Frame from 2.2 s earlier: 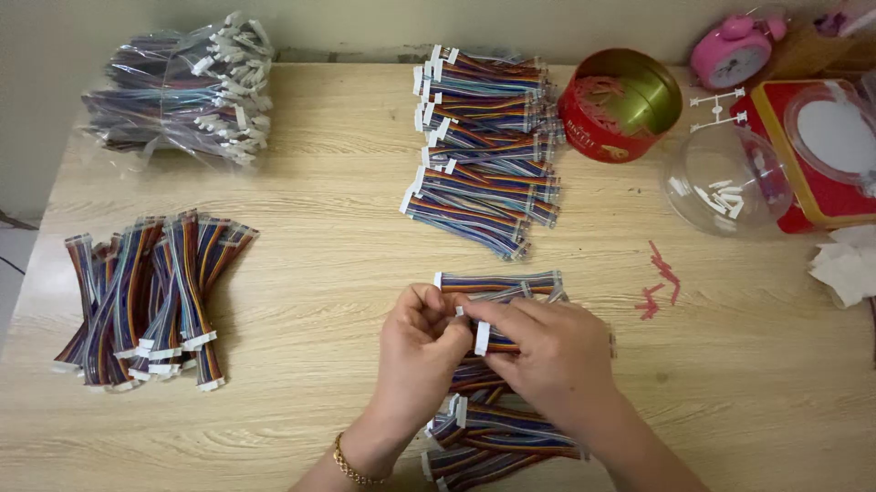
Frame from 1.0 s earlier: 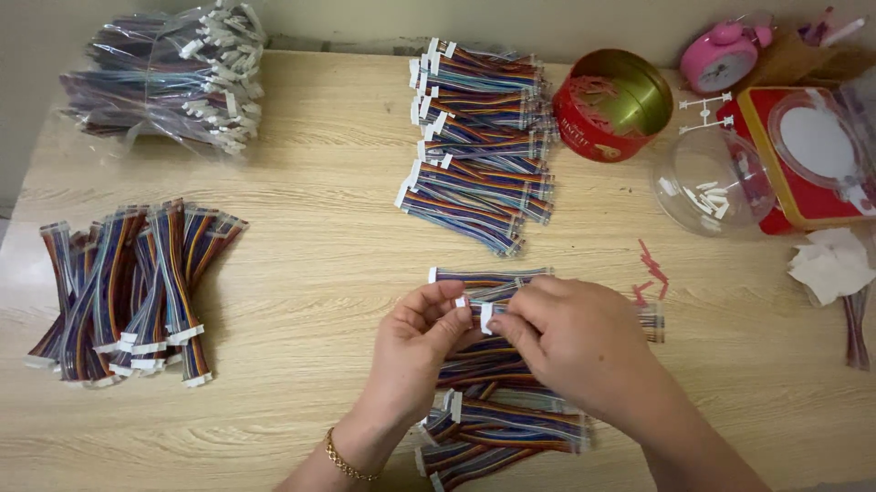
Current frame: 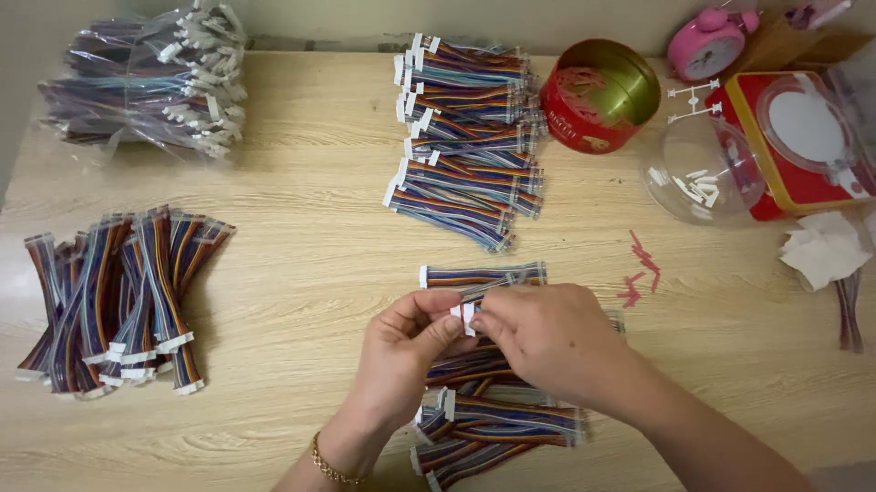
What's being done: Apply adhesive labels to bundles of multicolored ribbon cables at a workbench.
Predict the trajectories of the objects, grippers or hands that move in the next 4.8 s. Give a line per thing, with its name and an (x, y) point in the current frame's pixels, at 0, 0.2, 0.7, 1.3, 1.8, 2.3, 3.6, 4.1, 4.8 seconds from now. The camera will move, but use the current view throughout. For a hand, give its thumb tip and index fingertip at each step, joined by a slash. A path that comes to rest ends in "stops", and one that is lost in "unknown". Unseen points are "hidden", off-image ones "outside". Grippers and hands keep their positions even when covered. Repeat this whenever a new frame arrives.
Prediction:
multicolored ribbon cable with white connector: (483, 309) (489, 304) (481, 315) (477, 310) (493, 312) (493, 315) (504, 315) (487, 338) (488, 338)
right hand: (480, 321)/(498, 323) (486, 319)/(509, 317) (477, 330)/(500, 327) (472, 323)/(483, 320) (477, 325)/(513, 328) (458, 343)/(460, 296) (469, 340)/(458, 302) (477, 357)/(458, 312) (470, 360)/(448, 313)

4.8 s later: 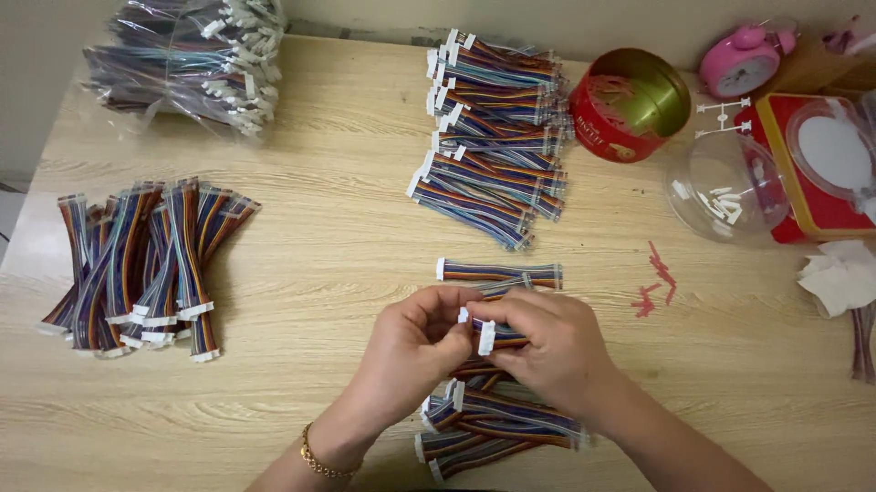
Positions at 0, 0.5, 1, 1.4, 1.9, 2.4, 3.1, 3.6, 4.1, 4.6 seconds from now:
multicolored ribbon cable with white connector: (472, 318) (472, 312) (484, 306) (472, 313) (483, 299) (505, 297) hidden hidden hidden hidden
multicolored ribbon cable with white connector: (509, 338) (503, 333) (521, 314) (497, 317) (523, 298) (551, 311) (521, 295) (503, 326) (519, 340) (533, 348)
left hand: (468, 327)/(480, 304) (468, 318)/(480, 299) (456, 304)/(468, 285) (468, 320)/(480, 301) (452, 298)/(464, 280) (485, 308)/(483, 283) (465, 283)/(471, 283) (474, 360)/(468, 311) (465, 346)/(460, 330) (464, 368)/(435, 321)
right hand: (489, 358)/(472, 309) (481, 345)/(474, 304) (510, 332)/(530, 325) (490, 334)/(517, 333) (511, 310)/(519, 308) (539, 321)/(533, 316) (522, 290)/(530, 292) (531, 333)/(521, 314) (559, 352)/(545, 325) (564, 349)/(544, 323)

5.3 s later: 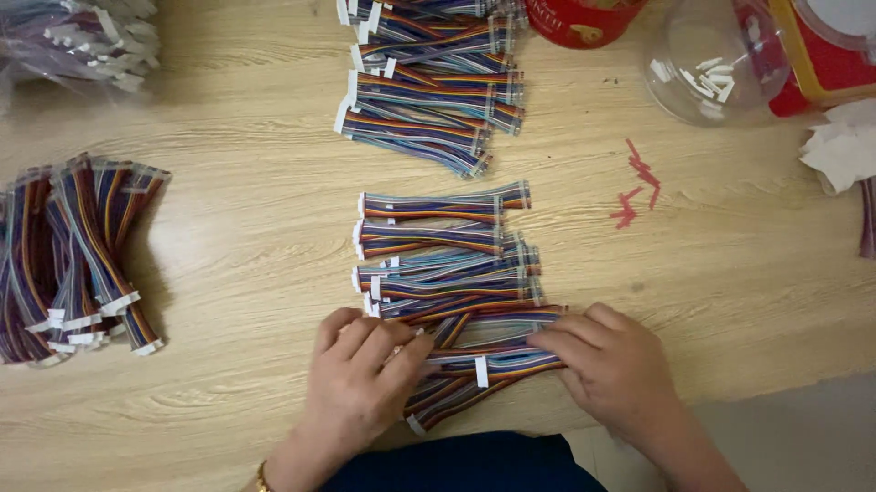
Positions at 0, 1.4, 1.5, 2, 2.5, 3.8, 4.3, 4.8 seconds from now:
multicolored ribbon cable with white connector: (527, 362) (512, 196) (505, 197) (613, 237) (611, 261) (551, 243) (531, 249) (488, 253)
bunch of multicolored ribbon cables: (452, 298) (449, 300) (450, 298) (461, 300) (443, 298) outside stops
left hand: (435, 365)/(428, 338) (377, 285)/(310, 230) (403, 285)/(343, 218) (462, 416)/(453, 258) (417, 314)/(422, 266) (225, 195)/(155, 124) (429, 159)/(425, 129) (397, 213)/(422, 228)
right hand: (553, 366)/(535, 340) (505, 207)/(497, 181) (499, 207)/(486, 187) (595, 241)/(576, 221) (590, 269)/(573, 252) (554, 260)/(547, 239) (525, 261)/(526, 258) (519, 274)/(526, 265)

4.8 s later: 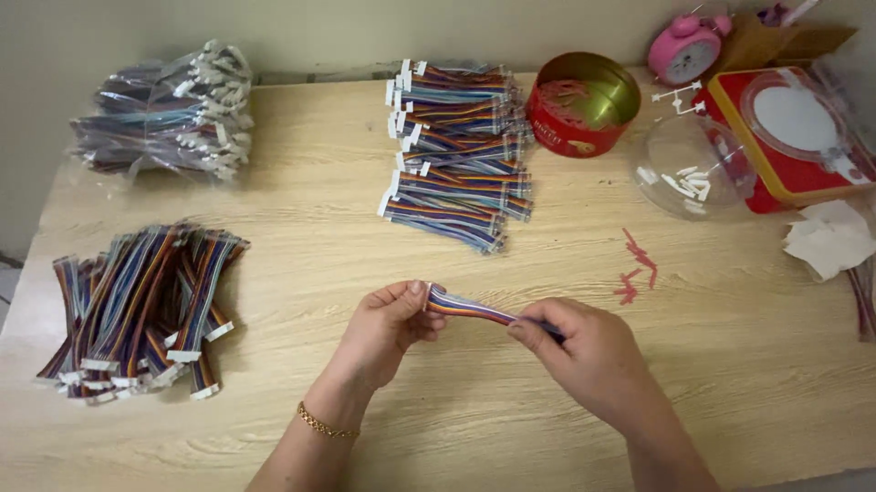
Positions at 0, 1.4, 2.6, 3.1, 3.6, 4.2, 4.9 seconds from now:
multicolored ribbon cable with white connector: (490, 314) (446, 361) stops
multicolored ribbon cable with white connector: (441, 227) (439, 231) (439, 274) (447, 278) (458, 277) (476, 292) (481, 317)
small red plastic strip: (627, 290) (627, 290) (635, 287) (627, 294) (616, 298) (453, 360) hidden
left hand: (417, 282)/(436, 295) (407, 226)/(383, 215) (398, 311)/(385, 299) (403, 313)/(396, 295) (402, 307)/(403, 288) (395, 308)/(400, 292) (410, 324)/(411, 302)
right hand: (515, 330)/(521, 324) (621, 298)/(628, 294) (645, 276)/(647, 274) (635, 282)/(630, 283) (630, 292)/(624, 267) (461, 364)/(452, 339) (421, 338)/(406, 308)

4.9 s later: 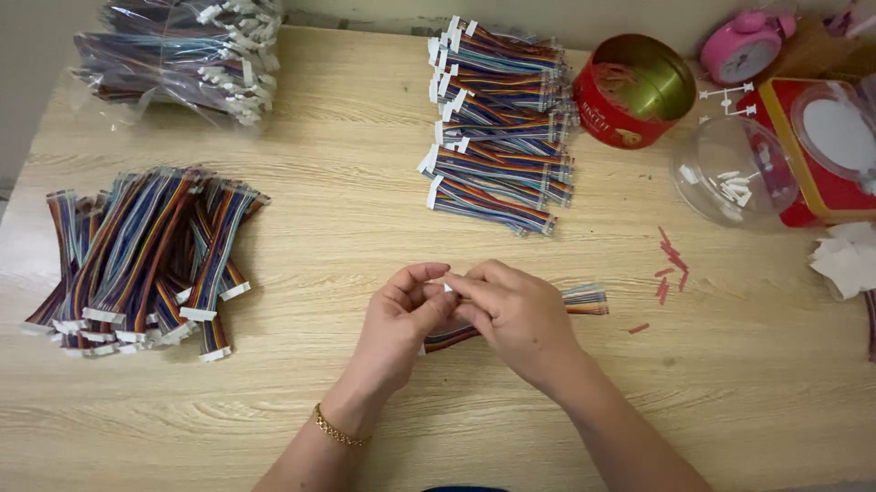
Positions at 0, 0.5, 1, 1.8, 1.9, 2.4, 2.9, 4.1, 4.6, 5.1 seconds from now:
multicolored ribbon cable with white connector: (523, 295) (511, 306) (527, 309) (508, 314) (510, 314) (515, 315) (527, 314) (519, 315) (514, 314) (490, 304)
left hand: (444, 295)/(445, 271) (448, 298)/(448, 274) (451, 303)/(446, 270) (449, 301)/(427, 268) (451, 302)/(429, 269) (454, 301)/(438, 277) (456, 305)/(437, 275) (456, 301)/(444, 289) (460, 301)/(468, 294) (446, 295)/(455, 287)
right hand: (459, 311)/(446, 277) (466, 322)/(460, 288) (466, 323)/(459, 291) (464, 321)/(457, 288) (466, 322)/(459, 288) (464, 328)/(456, 294) (470, 326)/(467, 297) (473, 327)/(464, 289) (472, 321)/(465, 283) (471, 305)/(462, 277)

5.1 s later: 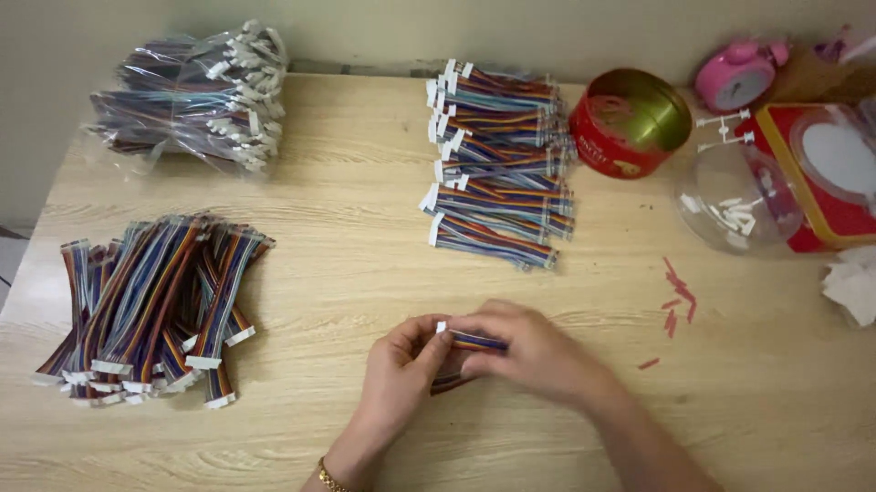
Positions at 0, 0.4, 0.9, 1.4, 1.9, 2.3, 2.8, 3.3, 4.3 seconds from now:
multicolored ribbon cable with white connector: (490, 343) (488, 333) (479, 315) (521, 338) (527, 347) (531, 353) (533, 355) (514, 344) (514, 347)
multicolored ribbon cable with white connector: (493, 235) (486, 217) (489, 194) (481, 344) stops
left hand: (445, 334)/(454, 325) (431, 326)/(435, 314) (411, 313)/(419, 304) (439, 335)/(447, 325) (450, 344)/(456, 333) (451, 342)/(462, 332) (450, 341)/(464, 335) (444, 334)/(456, 330) (450, 339)/(461, 332)
right hand: (470, 345)/(460, 317) (445, 227)/(450, 214) (491, 193)/(497, 186) (463, 350)/(485, 347) (472, 347)/(488, 342) (472, 347)/(496, 347) (477, 346)/(492, 347) (471, 341)/(480, 338) (476, 347)/(493, 350)

